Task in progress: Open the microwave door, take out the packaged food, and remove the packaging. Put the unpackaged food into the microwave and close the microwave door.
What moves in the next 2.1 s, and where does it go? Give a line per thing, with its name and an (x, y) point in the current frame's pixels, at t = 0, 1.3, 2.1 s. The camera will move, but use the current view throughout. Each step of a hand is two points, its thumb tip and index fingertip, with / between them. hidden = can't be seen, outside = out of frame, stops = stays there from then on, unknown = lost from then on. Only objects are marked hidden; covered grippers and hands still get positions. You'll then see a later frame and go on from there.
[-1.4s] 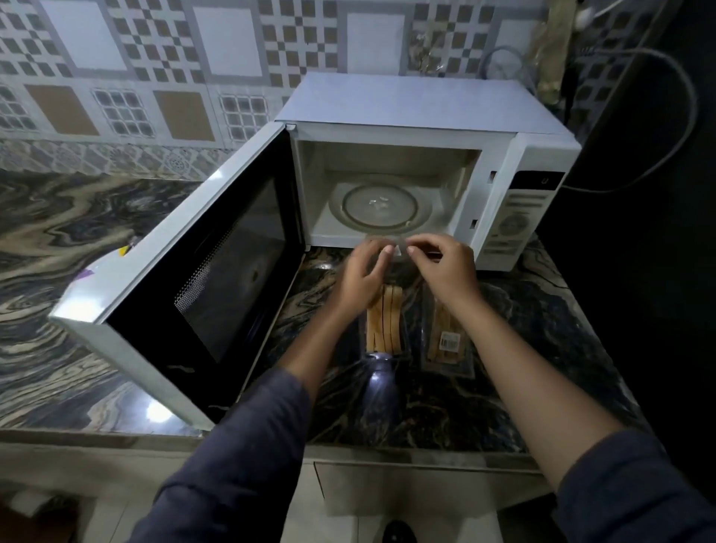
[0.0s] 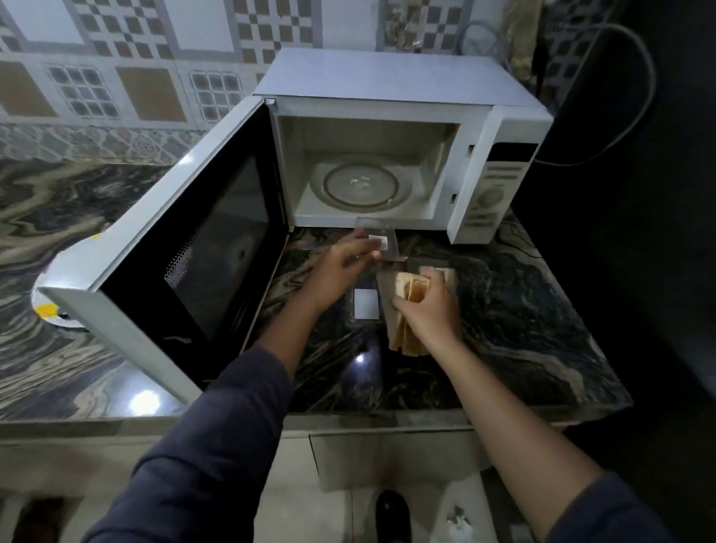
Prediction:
triangular sandwich: (409, 310) (401, 188) (384, 166)
left hand: (375, 257)/(379, 243) (333, 257)/(319, 243) (334, 256)/(319, 239)
right hand: (394, 296)/(415, 274) (391, 176)/(410, 169) (371, 172)/(397, 156)

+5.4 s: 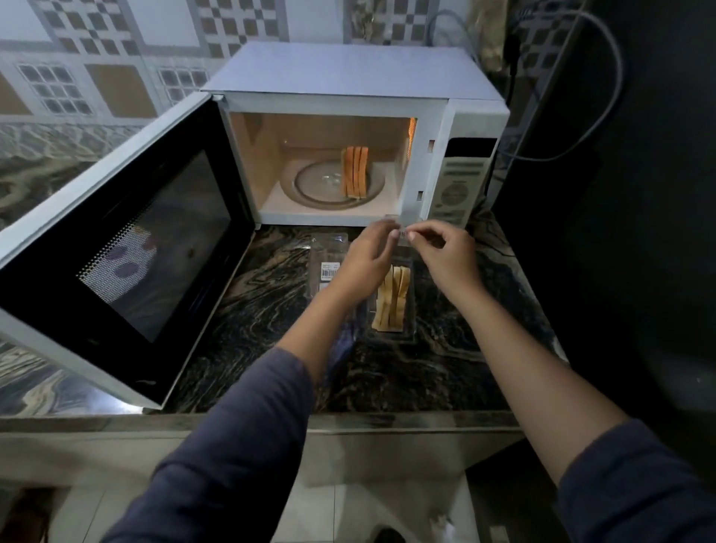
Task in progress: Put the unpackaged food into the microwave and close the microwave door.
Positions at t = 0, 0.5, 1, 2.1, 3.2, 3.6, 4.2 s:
triangular sandwich: (392, 298) (387, 287) (398, 284) (468, 286) (327, 174) (321, 165) (321, 172)
clear plastic sandwich box: (393, 286) (396, 256) (405, 244) (403, 291) stops
left hand: (399, 232)/(399, 223) (389, 219)/(392, 230) (391, 233)/(396, 227) (399, 332)/(399, 317) (295, 249)/(290, 236) (297, 259)/(291, 248) (296, 254)/(289, 237)
right hand: (410, 231)/(404, 227) (369, 284)/(400, 266) (390, 279)/(416, 263) (459, 281)/(494, 264) (307, 165)/(334, 165) (317, 158)/(338, 136) (328, 171)/(337, 160)

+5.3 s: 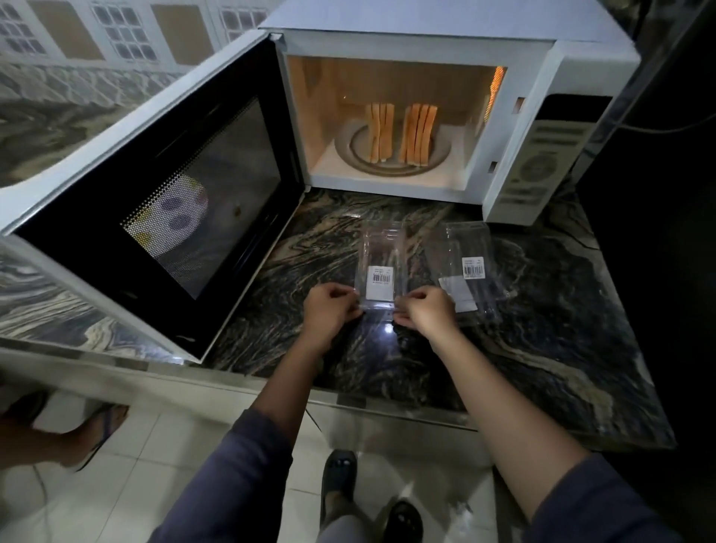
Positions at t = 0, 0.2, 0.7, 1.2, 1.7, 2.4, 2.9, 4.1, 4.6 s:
left hand: (356, 297)/(359, 296) (358, 302)/(359, 301) (359, 304)/(361, 304) (353, 298)/(356, 300) (365, 297)/(359, 288) (455, 298)/(451, 314) (440, 301)/(447, 307) (387, 281)/(392, 287) (393, 283)/(352, 264)
right hand: (395, 302)/(402, 300) (396, 306)/(404, 304) (398, 305)/(405, 304) (396, 313)/(404, 309) (428, 315)/(423, 315) (493, 297)/(496, 311) (487, 313)/(486, 314) (485, 288)/(499, 293) (453, 295)/(479, 267)

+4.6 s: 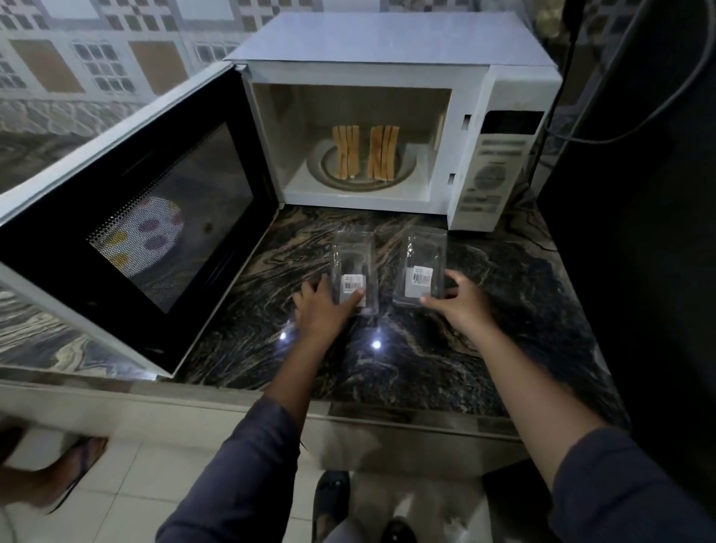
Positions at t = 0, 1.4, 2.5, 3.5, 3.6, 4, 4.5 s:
clear plastic sandwich box: (355, 272) (330, 159) (362, 9) stops
clear plastic sandwich box: (422, 268) (408, 148) (430, 7) stops
microwave door: (157, 222) (157, 222) (157, 222) (157, 222) (157, 222) (157, 222) (230, 237)
left hand: (362, 290)/(324, 275) (351, 201)/(294, 145) (366, 13)/(338, 13) outside outside outside (152, 281)/(190, 306)
right hand: (420, 299)/(444, 272) (418, 193)/(443, 148) (442, 15)/(449, 1) (338, 52)/(346, 36) (272, 50)/(277, 43) outside (125, 197)/(148, 165)

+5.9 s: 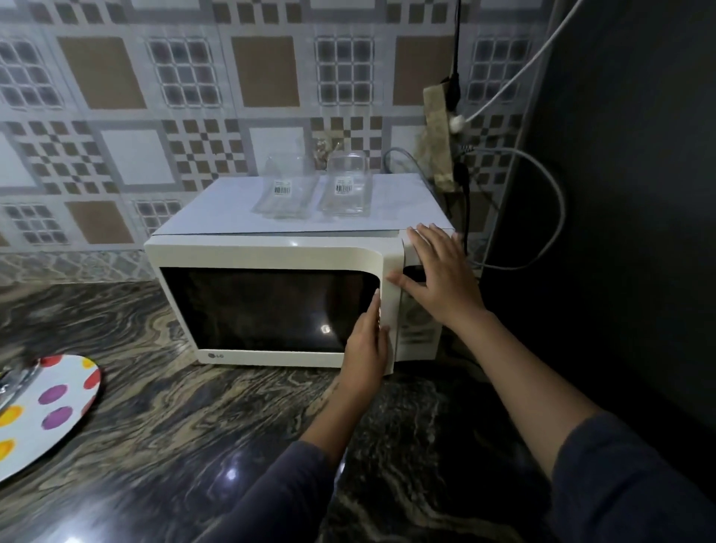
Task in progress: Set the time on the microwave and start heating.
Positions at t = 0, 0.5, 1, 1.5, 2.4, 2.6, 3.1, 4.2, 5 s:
left hand: (385, 323)/(376, 288) (384, 327)/(367, 290) (383, 324)/(371, 279) (382, 322)/(372, 280) (383, 323)/(369, 286) (384, 323)/(373, 286) (384, 325)/(373, 284) (355, 405)/(337, 376) (353, 404)/(338, 375)
right hand: (389, 271)/(410, 228) (388, 269)/(409, 230) (388, 260)/(411, 232) (407, 265)/(419, 226) (411, 334)/(442, 292) (413, 335)/(441, 296) (421, 317)/(442, 295) (411, 395)/(419, 369) (413, 395)/(418, 368)

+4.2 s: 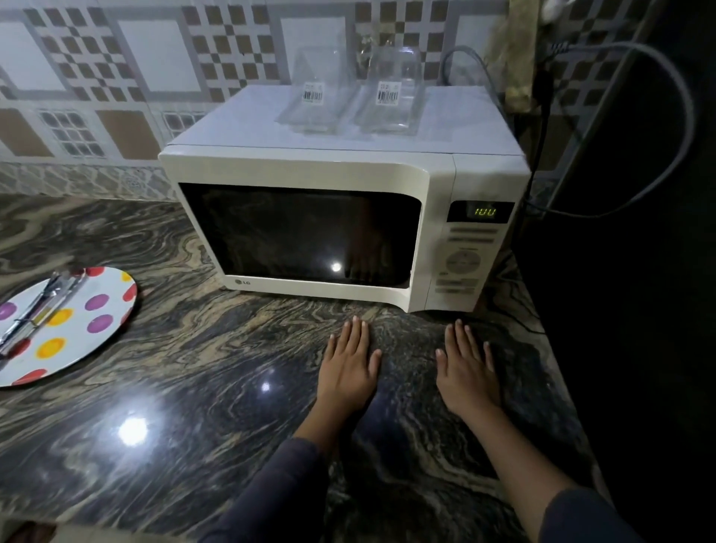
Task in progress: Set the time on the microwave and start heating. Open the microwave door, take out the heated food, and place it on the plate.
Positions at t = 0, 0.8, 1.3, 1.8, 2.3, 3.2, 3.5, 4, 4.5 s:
left hand: (378, 349)/(363, 317) (377, 348)/(364, 316) (377, 349)/(364, 316) (377, 349)/(363, 317) (402, 316)/(387, 297) (420, 264)/(422, 276) (424, 253)/(425, 264) (418, 251)/(425, 256) (418, 252)/(420, 278)
right hand: (440, 347)/(452, 320) (442, 347)/(451, 320) (442, 349)/(451, 321) (441, 345)/(452, 320) (451, 324)/(468, 308) (448, 292)/(477, 267) (500, 234)/(523, 215) (477, 190)/(475, 162) (479, 188)/(483, 153)

